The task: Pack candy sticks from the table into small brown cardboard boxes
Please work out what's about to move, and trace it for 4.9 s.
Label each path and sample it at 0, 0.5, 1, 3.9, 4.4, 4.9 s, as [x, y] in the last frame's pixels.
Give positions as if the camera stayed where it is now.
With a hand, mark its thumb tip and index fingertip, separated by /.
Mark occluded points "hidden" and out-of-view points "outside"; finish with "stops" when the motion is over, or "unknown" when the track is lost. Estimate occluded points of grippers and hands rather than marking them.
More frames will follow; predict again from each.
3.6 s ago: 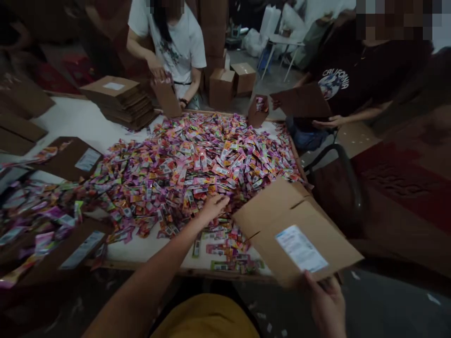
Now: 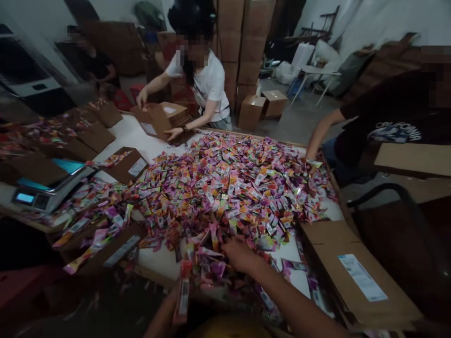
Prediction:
small brown cardboard box: hidden [220, 273] [209, 272] hidden outside outside
small brown cardboard box: hidden hidden hidden [270, 276] [206, 265] [200, 282]
handful of colorful candy sticks: [215, 255] [245, 240] [234, 244] hidden hidden hidden
right hand: [230, 258]/[224, 256] [257, 253]/[247, 237] [249, 243]/[246, 236] [303, 289]/[294, 276] [231, 261]/[229, 247] [218, 274]/[216, 258]

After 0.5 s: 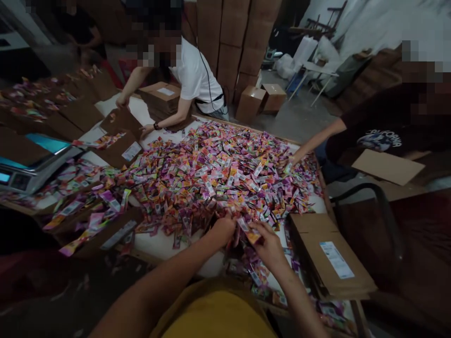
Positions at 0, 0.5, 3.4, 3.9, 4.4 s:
small brown cardboard box: [229, 258] [221, 257] hidden outside outside
small brown cardboard box: hidden hidden [265, 261] [206, 252] [201, 267]
handful of colorful candy sticks: [243, 230] [234, 233] hidden hidden hidden
left hand: [235, 236]/[237, 226] [219, 243]/[221, 237] [231, 214]/[222, 210] [193, 257]/[186, 225] [190, 285]/[200, 261]
right hand: [255, 242]/[247, 227] [248, 232]/[246, 226] [293, 271]/[284, 261] [230, 248]/[227, 236] [218, 260]/[216, 245]

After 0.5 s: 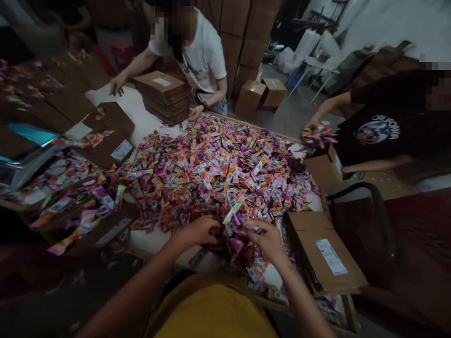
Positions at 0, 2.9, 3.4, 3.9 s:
small brown cardboard box: [222, 258] hidden outside outside
small brown cardboard box: hidden [265, 257] [205, 249] [201, 264]
left hand: [218, 240]/[221, 234] [231, 211]/[221, 207] [192, 254]/[185, 222] [190, 284]/[200, 259]
right hand: [249, 229]/[246, 223] [292, 267]/[283, 257] [230, 245]/[226, 233] [218, 257]/[215, 242]

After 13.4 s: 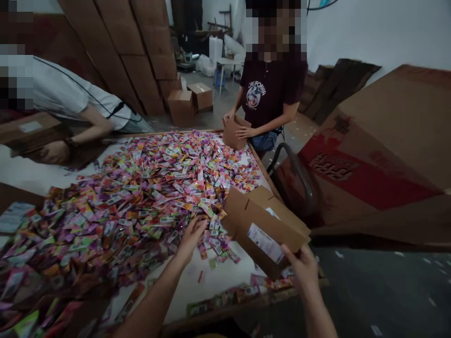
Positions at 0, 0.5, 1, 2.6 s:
small brown cardboard box: [262, 235] [168, 319] [155, 316] [163, 261]
left hand: [206, 221]/[204, 218] [146, 279]/[150, 251] unknown
right hand: [282, 245]/[285, 240] [204, 269]/[203, 258] [166, 315]/[173, 284] [201, 189]/[207, 190]

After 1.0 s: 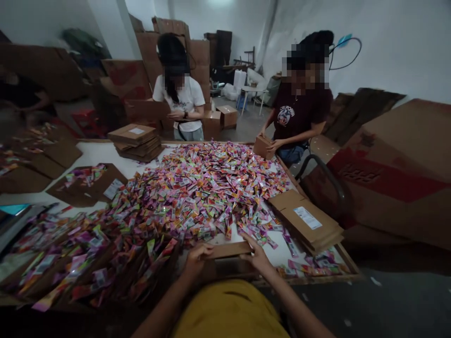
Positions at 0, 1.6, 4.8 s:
small brown cardboard box: [229, 258] [217, 235] [229, 231]
handful of colorful candy sticks: hidden [241, 200] [221, 238]
right hand: [239, 256]/[238, 242] [242, 185]/[245, 188] [229, 237]/[224, 232]

